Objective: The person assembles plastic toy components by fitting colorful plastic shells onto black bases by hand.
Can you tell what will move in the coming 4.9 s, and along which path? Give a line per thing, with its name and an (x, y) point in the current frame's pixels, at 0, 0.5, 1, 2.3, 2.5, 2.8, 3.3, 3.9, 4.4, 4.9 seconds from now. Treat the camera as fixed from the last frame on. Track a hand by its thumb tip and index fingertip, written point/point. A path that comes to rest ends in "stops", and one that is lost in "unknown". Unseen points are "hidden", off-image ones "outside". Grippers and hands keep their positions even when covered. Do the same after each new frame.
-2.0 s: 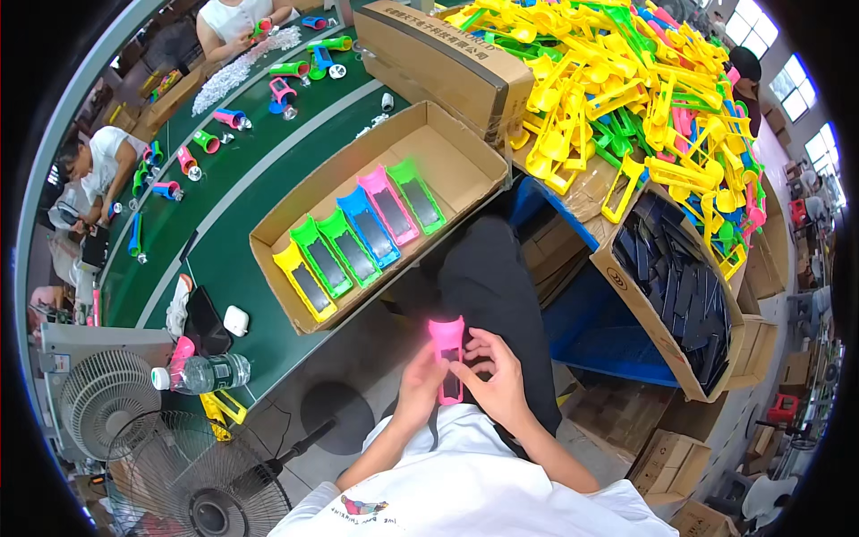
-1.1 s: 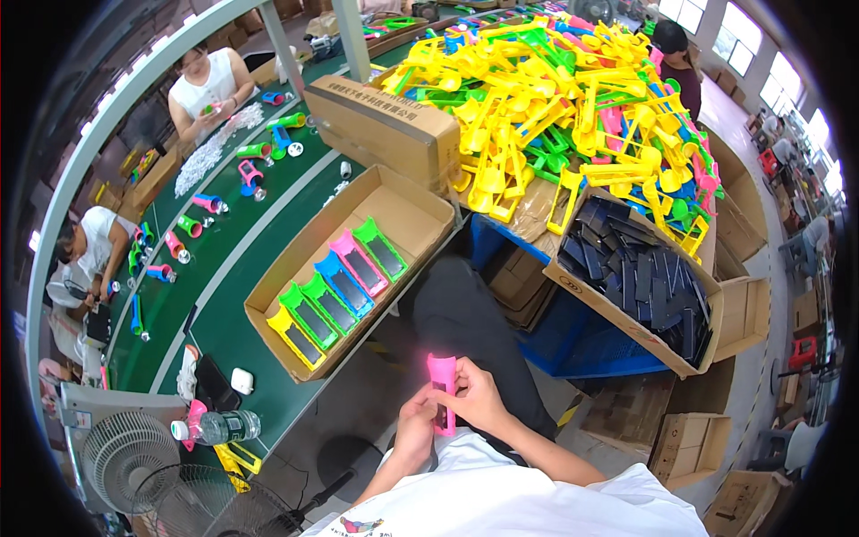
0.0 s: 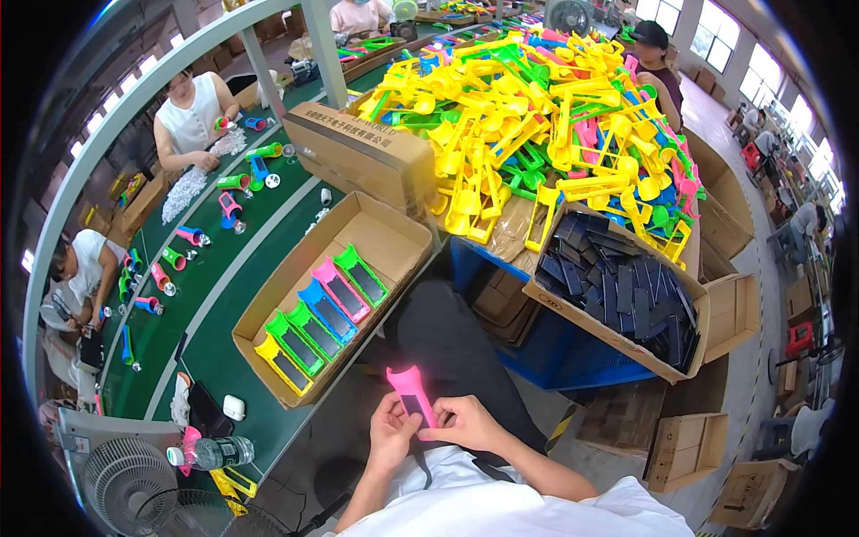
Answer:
pink plastic shell with black panel: (412, 399) (404, 318) (371, 251) stops
green plastic shell: hidden hidden hidden (524, 162) (532, 159) (530, 141) (535, 154) (469, 435) (470, 458) (452, 391)
black rectangular panel: hidden hidden hidden hidden hidden (624, 280) (642, 260) (592, 327) (510, 391) (461, 405)
left hand: (419, 415)/(412, 393) (409, 404)/(401, 386) (421, 422)/(419, 411) (515, 184)/(516, 184) (511, 185)/(519, 180) (529, 159)/(526, 156) (524, 138)/(517, 139) (456, 399)/(451, 392) (465, 452)/(478, 440) (441, 386)/(447, 370)
right hand: (423, 437)/(435, 428) (415, 358)/(427, 349) (378, 281)/(383, 271) (637, 294)/(646, 284) (620, 291)/(637, 281) (619, 284)/(630, 277) (634, 264)/(640, 271) (595, 334)/(598, 316) (515, 392)/(515, 385) (463, 405)/(467, 401)

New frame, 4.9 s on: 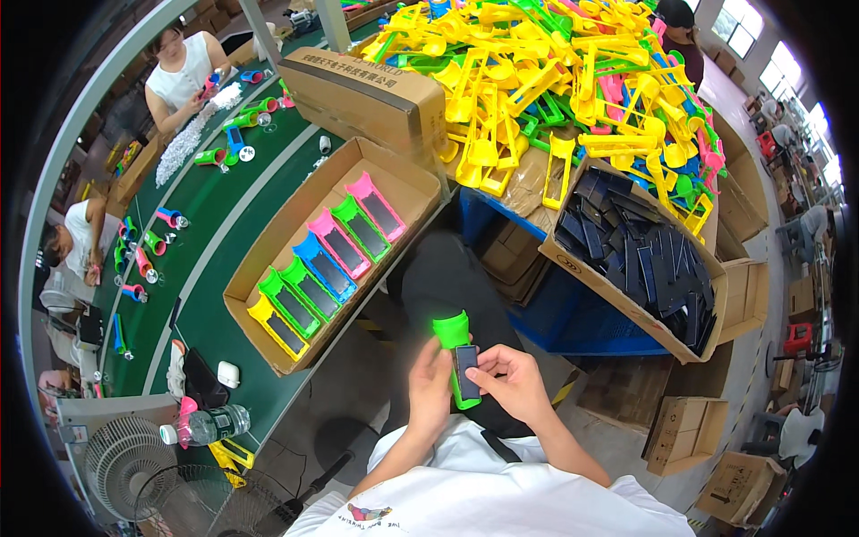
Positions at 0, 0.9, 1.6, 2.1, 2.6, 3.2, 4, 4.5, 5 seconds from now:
green plastic shell: (458, 356) (468, 368) (467, 361) (468, 363) (465, 356) (440, 357) (378, 168) (395, 184) (395, 184)
black rectangular panel: (467, 371) (465, 380) (467, 382) (463, 381) (460, 374) (441, 371) (411, 257) (396, 193) (396, 193)
left hand: (446, 350)/(453, 331) (461, 369)/(470, 352) (461, 364)/(462, 352) (459, 364)/(468, 352) (462, 363)/(458, 350) (451, 376)/(438, 352) (410, 377)/(409, 393) (412, 402)/(414, 378) (591, 126)/(605, 116)
right hand: (469, 371)/(474, 367) (468, 373)/(473, 356) (462, 362)/(478, 354) (454, 371)/(472, 355) (465, 359)/(478, 349) (453, 396)/(464, 384) (390, 196)/(398, 191) (479, 337)/(481, 307) (673, 262)/(681, 256)

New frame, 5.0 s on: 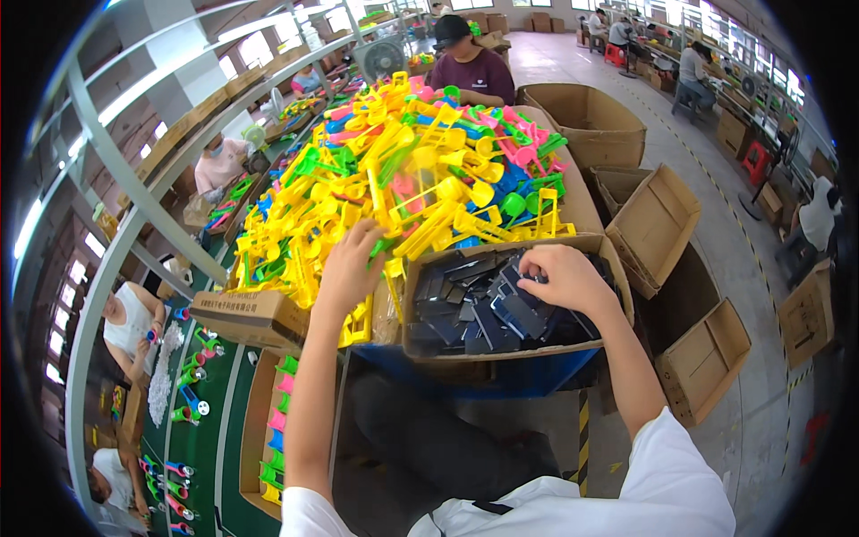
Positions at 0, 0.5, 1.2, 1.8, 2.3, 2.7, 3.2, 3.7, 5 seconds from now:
pink plastic shell: hidden hidden hidden (361, 157) (330, 249) (390, 421) (388, 452) (380, 456) (397, 466)
black rectangular panel: hidden hidden (506, 256) (512, 265) (512, 251) (500, 276) (415, 457) (411, 458) (435, 473)
left hand: (378, 251)/(384, 233) (393, 198)/(402, 188) (378, 177)/(378, 167) (350, 176)/(358, 169) (311, 271)/(323, 265) (389, 440)/(412, 438) (410, 467)/(409, 450) (414, 468)/(397, 447) (431, 462)/(428, 447)
right hand: (523, 288)/(530, 274) (505, 295)/(519, 278) (505, 267)/(515, 259) (505, 275)/(509, 266) (507, 259)/(510, 250) (496, 283)/(491, 282) (416, 457)/(417, 450) (413, 459)/(413, 454) (416, 465)/(422, 451)

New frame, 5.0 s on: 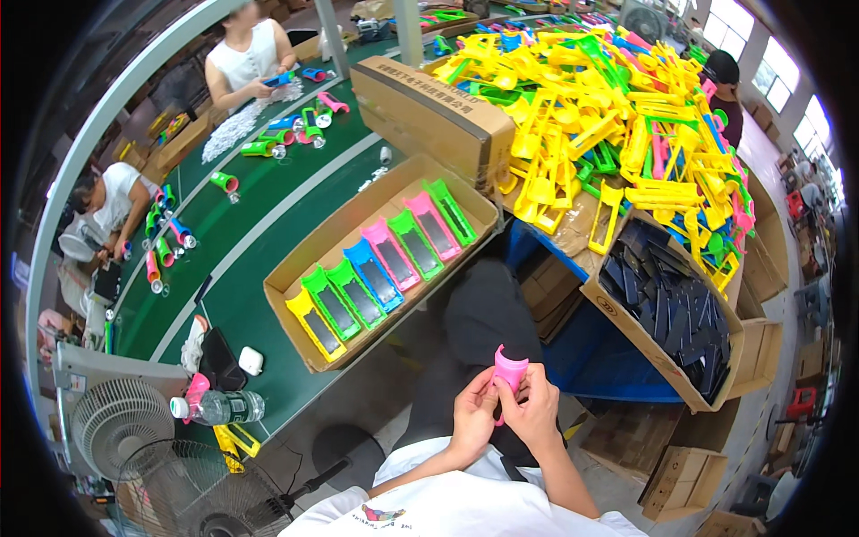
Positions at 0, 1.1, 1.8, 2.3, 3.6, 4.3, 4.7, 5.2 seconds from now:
pink plastic shell: (507, 379) (451, 387) (450, 383) (447, 398) (311, 315) stops
black rectangular panel: (501, 401) (453, 397) (451, 394) (447, 407) hidden hidden hidden hidden
green plastic shell: hidden hidden hidden hidden hidden (584, 147) (599, 146) (562, 189)
black rectangular panel: hidden hidden hidden hidden hidden (664, 243) (671, 244) (686, 241)
left hand: (501, 387)/(506, 370) (468, 408)/(455, 383) (462, 409)/(462, 388) (460, 412)/(457, 396) (439, 261)/(426, 243) (572, 170)/(580, 157) (609, 149)/(592, 145) (538, 197)/(549, 192)
right hand: (497, 383)/(515, 374) (461, 422)/(472, 413) (461, 420)/(465, 410) (460, 423)/(465, 413) (660, 355)/(663, 331) (662, 277)/(663, 270) (679, 255)/(676, 253) (695, 254)/(684, 238)

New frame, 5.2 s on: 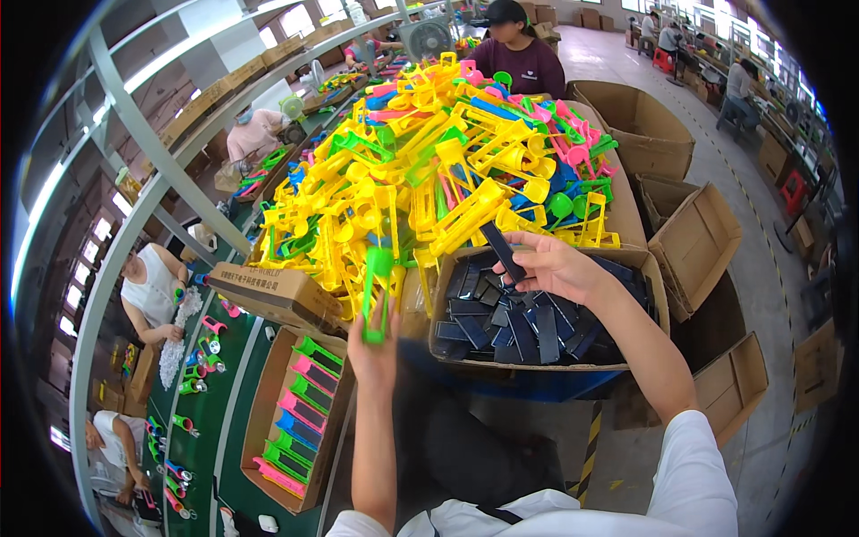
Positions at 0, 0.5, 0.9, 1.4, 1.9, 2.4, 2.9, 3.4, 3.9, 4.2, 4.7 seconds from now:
green plastic shell: (377, 293) (397, 452) (394, 448) (393, 457) (407, 468) (413, 471) (400, 478) (396, 489) (324, 492) (262, 460) (274, 466)
black rectangular panel: (502, 252) (453, 439) (417, 453) (412, 465) (424, 475) (431, 481) (417, 482) (409, 496) (336, 492) (314, 485) (279, 471)
left hand: (358, 317)/(371, 300) (393, 457)/(407, 439) (399, 458)/(402, 435) (405, 466)/(398, 443) (419, 475)/(413, 453) (429, 476)/(424, 456) (417, 481)/(406, 466) (412, 497)/(401, 481) (345, 491)/(328, 486) (283, 461)/(260, 458) (321, 407)/(308, 395)
right hand: (516, 258)/(502, 248) (453, 442)/(454, 436) (417, 456)/(419, 453) (412, 466)/(413, 462) (416, 466)/(414, 446) (410, 476)/(416, 462) (414, 482)/(412, 465) (421, 514)/(428, 502) (410, 507)/(404, 488) (414, 509)/(414, 498) (499, 376)/(496, 358)

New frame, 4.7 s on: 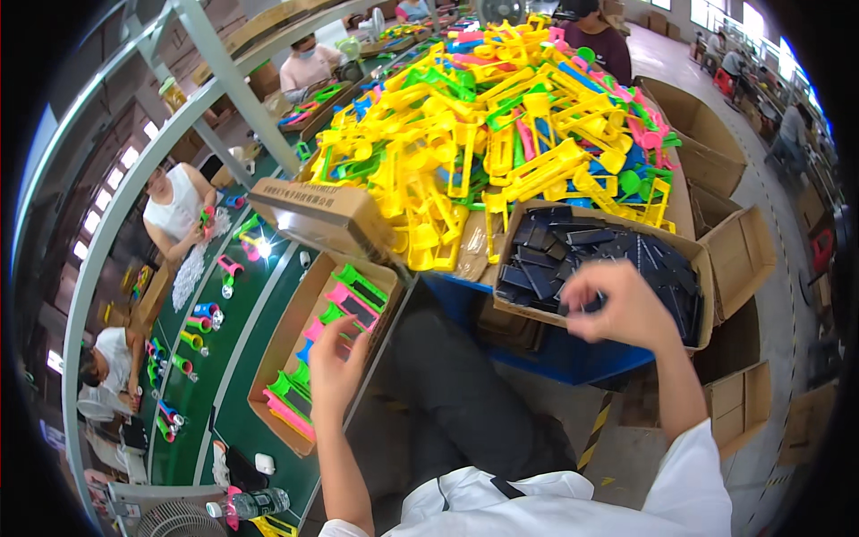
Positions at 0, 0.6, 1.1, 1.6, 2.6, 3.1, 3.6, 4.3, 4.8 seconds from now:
yellow plastic shell: hidden (454, 138) (441, 144) (449, 416) (419, 414) (428, 414) (427, 414) (430, 420) (433, 429)
black rectangular panel: hidden hidden hidden (557, 236) (438, 427) (438, 427) (436, 427) (439, 429) (442, 434)
left hand: (364, 334)/(352, 318) (465, 164)/(450, 147) (444, 158)/(446, 163) (445, 412)/(457, 394) (419, 421)/(420, 401) (428, 423)/(421, 405) (428, 424)/(422, 406) (417, 422)/(423, 411) (414, 429)/(427, 412)
right hand: (571, 326)/(570, 307) (568, 235)/(575, 226) (576, 226)/(577, 220) (554, 237)/(553, 233) (443, 430)/(439, 417) (441, 435)/(440, 423) (441, 433)/(441, 423) (447, 431)/(443, 422) (451, 435)/(443, 427)

